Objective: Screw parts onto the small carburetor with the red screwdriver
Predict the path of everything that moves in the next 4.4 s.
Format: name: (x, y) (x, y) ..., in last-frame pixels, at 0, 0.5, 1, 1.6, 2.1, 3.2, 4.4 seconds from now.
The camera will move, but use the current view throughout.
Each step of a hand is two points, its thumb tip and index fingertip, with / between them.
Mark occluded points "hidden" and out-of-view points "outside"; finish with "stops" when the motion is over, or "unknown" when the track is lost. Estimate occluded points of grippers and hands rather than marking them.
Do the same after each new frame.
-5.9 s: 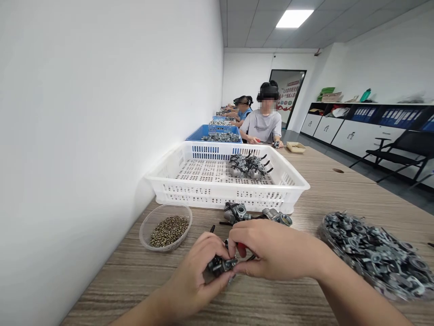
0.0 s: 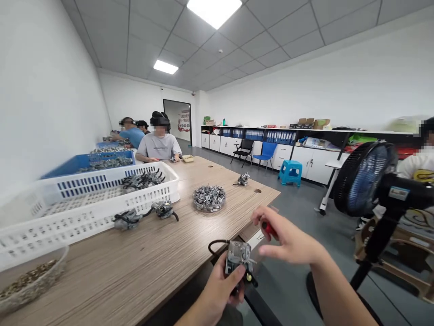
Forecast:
small metal carburetor with black hose: (239, 261) (228, 259) (224, 254) (224, 255) (221, 258) (220, 251) (213, 251)
left hand: (244, 263)/(242, 259) (230, 263)/(224, 255) (226, 262)/(213, 247) (226, 268)/(216, 250) (226, 268)/(213, 253) (215, 268)/(205, 265) (210, 265)/(212, 263)
right hand: (255, 255)/(251, 226) (227, 277)/(221, 250) (220, 262)/(217, 248) (221, 263)/(218, 248) (218, 261)/(215, 252) (218, 246)/(215, 244) (212, 262)/(220, 248)

